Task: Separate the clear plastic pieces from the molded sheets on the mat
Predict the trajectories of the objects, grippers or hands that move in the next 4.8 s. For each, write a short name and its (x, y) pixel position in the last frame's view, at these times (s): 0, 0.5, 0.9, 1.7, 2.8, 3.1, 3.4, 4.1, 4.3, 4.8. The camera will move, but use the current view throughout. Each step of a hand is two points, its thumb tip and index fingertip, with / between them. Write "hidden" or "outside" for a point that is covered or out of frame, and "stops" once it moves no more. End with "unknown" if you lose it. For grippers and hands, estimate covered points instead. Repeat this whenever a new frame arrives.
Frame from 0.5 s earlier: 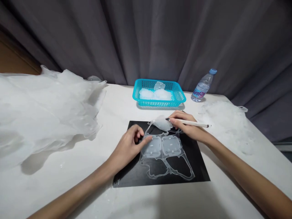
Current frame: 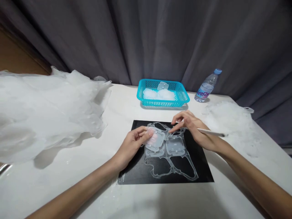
white craft knife: (206, 132) (180, 139) (183, 141) (168, 137) (169, 139) (170, 135) (162, 131) (181, 139) (180, 141) (177, 138)
clear square plastic piece: (155, 138) (155, 136) (156, 139) (154, 147) (153, 144) (155, 145) (157, 142) (156, 138) (154, 136) (155, 135)
left hand: (155, 132)/(155, 135) (156, 133)/(155, 132) (162, 139)/(162, 135) (163, 151)/(161, 147) (153, 139)/(152, 142) (156, 142)/(153, 145) (159, 154)/(165, 154) (151, 136)/(152, 138) (147, 135)/(150, 135) (151, 139)/(146, 135)
right hand: (181, 121)/(169, 132) (163, 138)/(162, 132) (165, 138)/(161, 132) (158, 135)/(151, 130) (158, 138)/(160, 140) (159, 139)/(159, 139) (161, 123)/(161, 126) (163, 135)/(164, 135) (163, 136)/(164, 136) (163, 132)/(164, 131)

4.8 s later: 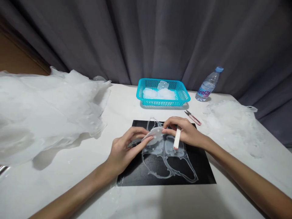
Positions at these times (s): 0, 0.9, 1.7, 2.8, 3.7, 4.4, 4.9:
white craft knife: (177, 139) (179, 129) (197, 103) (198, 158) (194, 167) (196, 165) (193, 170)
clear molded plastic sheet: (166, 156) (166, 156) (163, 149) (165, 140) stops
left hand: (150, 140)/(146, 135) (149, 131)/(144, 129) (156, 159)/(161, 145) (165, 167)/(171, 147) (167, 166)/(172, 146) (167, 174)/(172, 146) (166, 176)/(171, 146)
right hand: (163, 132)/(164, 131) (161, 127)/(161, 125) (193, 88)/(182, 95) (179, 153)/(174, 152) (176, 153)/(172, 152) (178, 155)/(172, 154) (176, 153)/(172, 153)

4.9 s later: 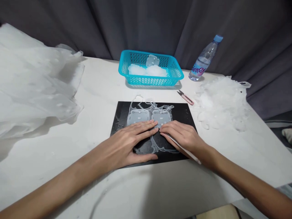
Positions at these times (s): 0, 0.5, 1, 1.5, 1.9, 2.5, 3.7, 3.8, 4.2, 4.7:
white craft knife: (182, 148) (188, 141) (183, 145) (190, 137) (187, 142) (185, 144) (188, 135) (188, 135) (195, 133) (193, 134)
left hand: (154, 158)/(160, 128) (156, 158)/(158, 129) (157, 159)/(160, 128) (159, 158)/(158, 130) (158, 154)/(159, 130) (157, 152)/(157, 130) (161, 147)/(162, 128) stops
right hand: (165, 134)/(160, 134) (169, 135)/(164, 134) (164, 134)/(160, 133) (171, 135)/(166, 134) (166, 135)/(162, 134) (166, 135)/(161, 134) (171, 133)/(165, 132) (172, 133)/(166, 133) (179, 130)/(172, 131) (174, 132)/(169, 132)

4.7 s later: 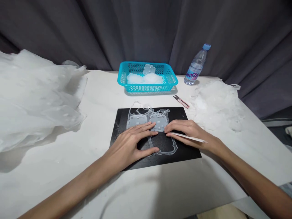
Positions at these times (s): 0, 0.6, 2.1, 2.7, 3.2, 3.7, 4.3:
white craft knife: (187, 137) (201, 130) (172, 134) (172, 132) (172, 132) (171, 132) (174, 128)
clear molded plastic sheet: (150, 127) (150, 127) (148, 131) (149, 130) (150, 134) (151, 140) (154, 138)
clear square plastic piece: (159, 123) (159, 123) (156, 116) (156, 116) (157, 115) (159, 121) (157, 114)
left hand: (159, 151)/(158, 133) (156, 148)/(157, 133) (160, 120)/(154, 121) (160, 120)/(159, 120) (163, 117)/(157, 123) (163, 130)/(159, 129) (163, 118)/(161, 124)
right hand: (170, 136)/(165, 136) (177, 128)/(175, 129) (159, 129)/(163, 129) (162, 124)/(164, 128) (161, 126)/(163, 128) (164, 128)/(167, 130) (165, 127)/(167, 125)

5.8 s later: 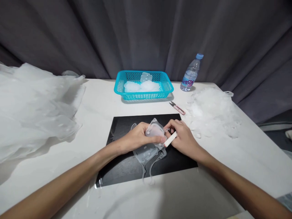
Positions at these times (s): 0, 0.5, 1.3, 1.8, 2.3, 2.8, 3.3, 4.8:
white craft knife: (171, 139) (180, 137) (180, 147) (179, 147) (182, 147) (180, 145) (184, 147) (179, 164)
clear square plastic piece: (156, 132) (157, 135) (160, 140) (157, 139) (159, 141) (158, 141) (158, 140) (159, 136)
left hand: (166, 140)/(160, 142) (165, 138)/(160, 142) (169, 142)/(162, 147) (167, 141)/(160, 147) (168, 143)/(163, 148) (165, 145)/(163, 150) (163, 145)/(163, 148) (161, 140)/(158, 142)
right hand: (168, 133)/(166, 134) (167, 137)/(167, 138) (171, 143)/(170, 144) (168, 141)/(170, 142) (170, 144)/(170, 145) (173, 135)/(176, 139) (171, 139)/(173, 139) (169, 146)/(157, 143)

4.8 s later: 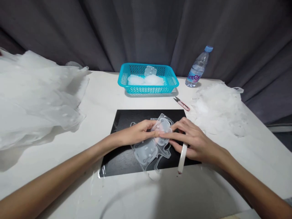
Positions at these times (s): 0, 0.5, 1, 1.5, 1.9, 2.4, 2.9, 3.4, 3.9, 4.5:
white craft knife: (182, 158) (184, 154) (175, 161) (176, 162) (173, 163) (189, 116) (187, 148) (175, 137) (188, 126) (182, 146)
clear molded plastic sheet: (151, 150) (150, 151) (151, 152) (152, 150) (155, 135) (155, 135) (154, 141) stops
clear square plastic piece: (162, 130) (163, 129) (162, 132) (164, 131) (166, 133) (177, 121) (157, 134) (159, 143) (155, 135) (155, 133)
left hand: (164, 133)/(161, 136) (166, 131)/(162, 136) (167, 151)/(163, 133) (166, 150)/(166, 126) (155, 151)/(161, 144) (158, 145)/(159, 144) (166, 136)/(162, 130) (163, 141)/(158, 145) (159, 135)/(153, 132) (156, 136)/(155, 135)
right hand: (173, 140)/(160, 136) (172, 139)/(166, 134) (168, 145)/(160, 141) (168, 143)/(168, 143) (165, 145)/(164, 146) (180, 111)/(181, 115) (170, 132)/(168, 132) (163, 132)/(165, 136) (177, 117)/(176, 116) (168, 133)/(168, 133)

